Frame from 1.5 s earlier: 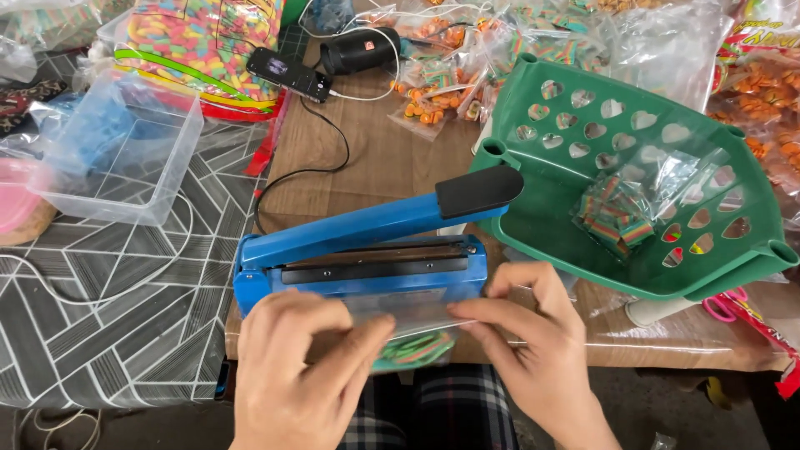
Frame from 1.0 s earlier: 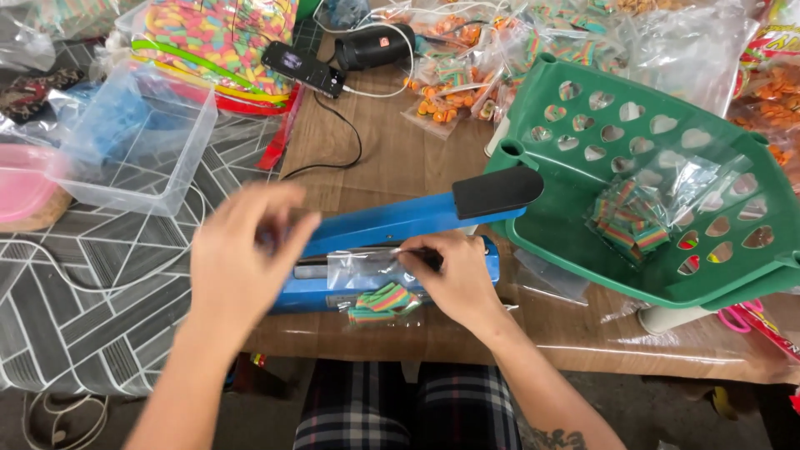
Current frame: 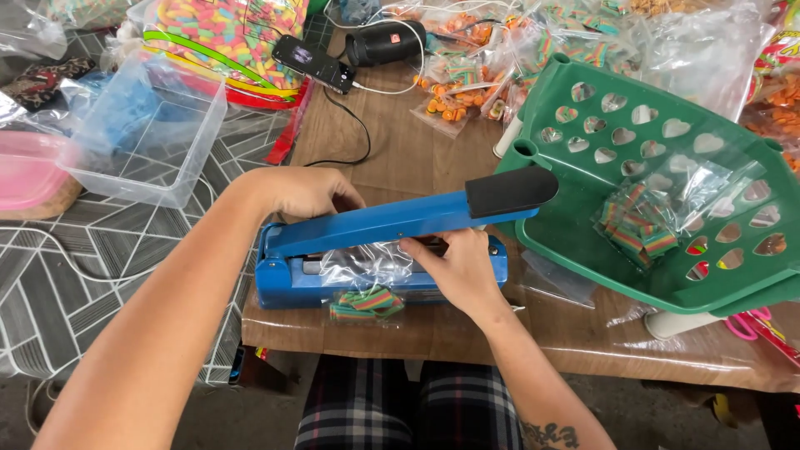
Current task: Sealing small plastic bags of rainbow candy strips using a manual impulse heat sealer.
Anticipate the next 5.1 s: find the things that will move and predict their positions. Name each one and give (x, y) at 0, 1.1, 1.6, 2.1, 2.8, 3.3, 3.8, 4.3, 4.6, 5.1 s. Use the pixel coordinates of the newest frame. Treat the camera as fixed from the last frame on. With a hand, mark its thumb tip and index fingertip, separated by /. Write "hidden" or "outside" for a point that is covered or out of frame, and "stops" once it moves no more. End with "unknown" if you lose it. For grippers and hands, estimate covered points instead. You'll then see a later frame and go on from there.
left hand: (348, 234)/(369, 226) (331, 230)/(342, 223) (330, 232)/(338, 228) (330, 235)/(346, 224) (321, 226)/(335, 216) (331, 239)/(348, 225) (418, 209)/(416, 208) (486, 272)/(493, 205) (492, 257)/(502, 199) (493, 257)/(503, 199)
right hand: (403, 234)/(408, 248) (401, 234)/(412, 246) (399, 238)/(406, 245) (404, 237)/(407, 247) (541, 216)/(609, 145) (530, 219)/(502, 206) (534, 223)/(502, 208) stops

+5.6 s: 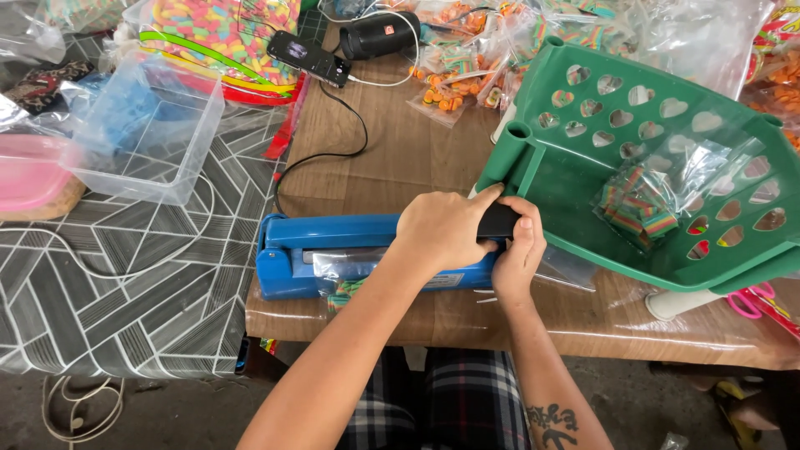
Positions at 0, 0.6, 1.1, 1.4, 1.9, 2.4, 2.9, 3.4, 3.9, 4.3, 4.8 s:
left hand: (490, 248)/(498, 192) (488, 246)/(496, 191) (487, 246)/(495, 194) (488, 248)/(496, 194) (448, 444)/(483, 420) outside/(378, 438) outside/(353, 400) (362, 444)/(356, 401) stops
right hand: (533, 218)/(505, 201) (533, 218)/(508, 200) (534, 218)/(507, 200) (534, 220)/(508, 201) (531, 221)/(500, 204) (531, 222)/(500, 205) (533, 218)/(502, 201) (542, 202)/(516, 185) (381, 282)/(393, 244) (291, 293)/(312, 253) (411, 249)/(422, 227)

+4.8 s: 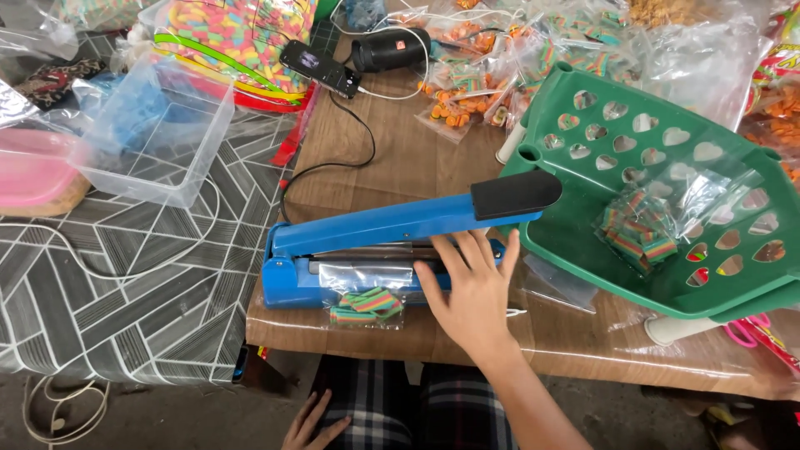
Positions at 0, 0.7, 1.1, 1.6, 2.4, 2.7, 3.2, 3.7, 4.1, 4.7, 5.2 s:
small clear bag of rainbow candy strips: (366, 295) (360, 303) (411, 406) (633, 162) hidden hidden hidden hidden hidden hidden hidden
small clear bag of rainbow candy strips: hidden hidden hidden hidden (653, 217) (657, 207) (572, 350) (483, 319) (458, 310) (446, 338) (430, 311)
left hand: outside/(354, 410) (376, 441)/(389, 421) (432, 390)/(392, 386) (352, 379)/(353, 359) (371, 397)/(377, 373) (389, 399)/(402, 371) (562, 376)/(506, 225) (453, 328)/(472, 321) (410, 325)/(412, 338) (404, 339)/(409, 324) (408, 294)/(407, 295)
right hand: (421, 262)/(431, 240) (391, 285)/(390, 287) (445, 410)/(433, 341) (609, 212)/(661, 203) (700, 182)/(689, 186) (717, 156)/(709, 113) (677, 286)/(673, 208) (552, 314)/(521, 306) (529, 318)/(521, 331) (499, 325)/(486, 317) (463, 292)/(464, 293)

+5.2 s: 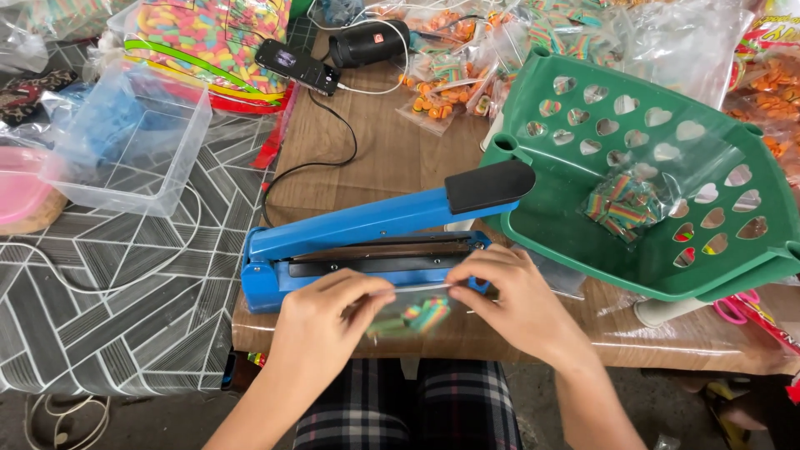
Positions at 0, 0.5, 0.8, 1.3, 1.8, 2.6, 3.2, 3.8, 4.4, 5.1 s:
small clear bag of rainbow candy strips: (412, 310) (393, 290) (393, 292) (392, 293) (386, 291) (358, 295) (353, 295) (353, 296) (353, 299) (359, 318)
left hand: (388, 294)/(388, 296) (373, 272)/(365, 260) (365, 192)/(370, 188) (382, 217)/(397, 210) (363, 227)/(379, 225) (324, 236)/(339, 227) (321, 244)/(339, 233) (319, 243)/(338, 237) (320, 245)/(342, 242) (223, 216)/(207, 197)
right hand: (446, 289)/(448, 290) (406, 269)/(405, 268) (400, 250)/(399, 252) (386, 241)/(396, 246) (418, 247)/(416, 249) (391, 238)/(401, 251) (383, 237)/(399, 253) (388, 245)/(397, 252) (379, 271)/(387, 247) (381, 333)/(394, 302)

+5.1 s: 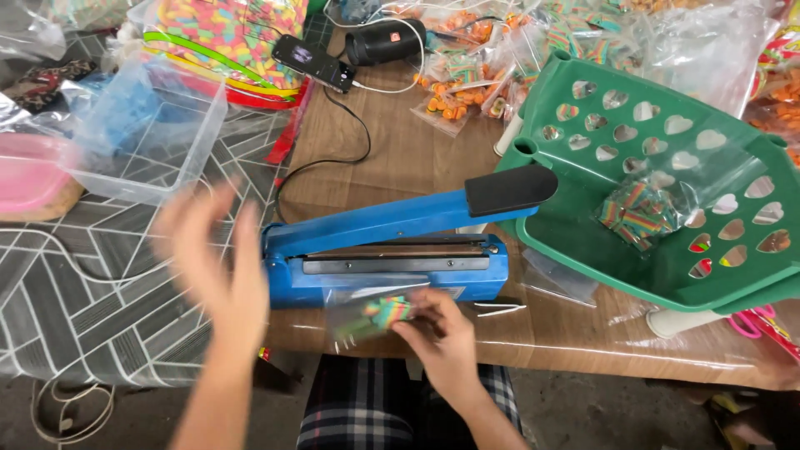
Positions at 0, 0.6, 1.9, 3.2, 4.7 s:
small clear bag of rainbow candy strips: (372, 314) (404, 344) (421, 332) (398, 296) (372, 294)
left hand: (246, 207)/(231, 187) (422, 369)/(419, 357) (389, 350)/(393, 326) (385, 218)/(396, 218) (347, 235)/(365, 226)
right hand: (394, 330)/(408, 299) (448, 339)/(441, 315) (471, 335)/(473, 304) (398, 244)/(404, 252) (407, 237)/(420, 256)

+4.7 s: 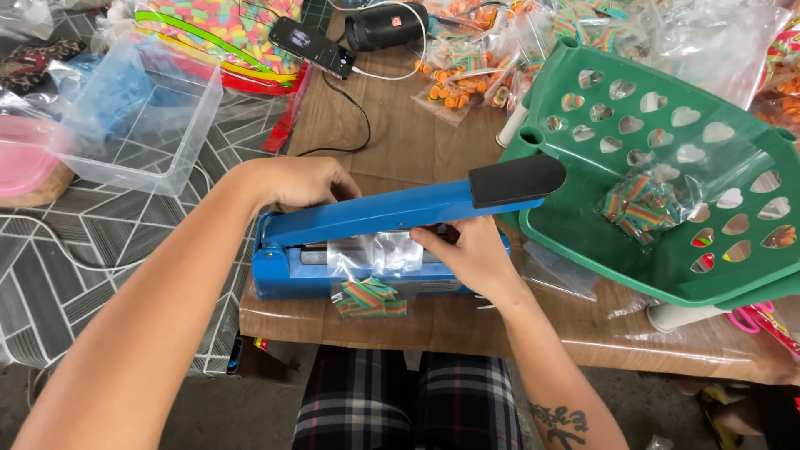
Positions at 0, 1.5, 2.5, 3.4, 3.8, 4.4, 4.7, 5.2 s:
small clear bag of rainbow candy strips: (372, 279) (362, 280) (363, 285) (352, 272) stops
left hand: (348, 218)/(365, 210) (334, 225)/(354, 217) (346, 228)/(356, 219) (472, 266)/(498, 193) (474, 262)/(493, 201) stops
right hand: (409, 220)/(421, 240) (429, 239)/(462, 171) (538, 217)/(507, 200) (536, 217)/(510, 198) stops

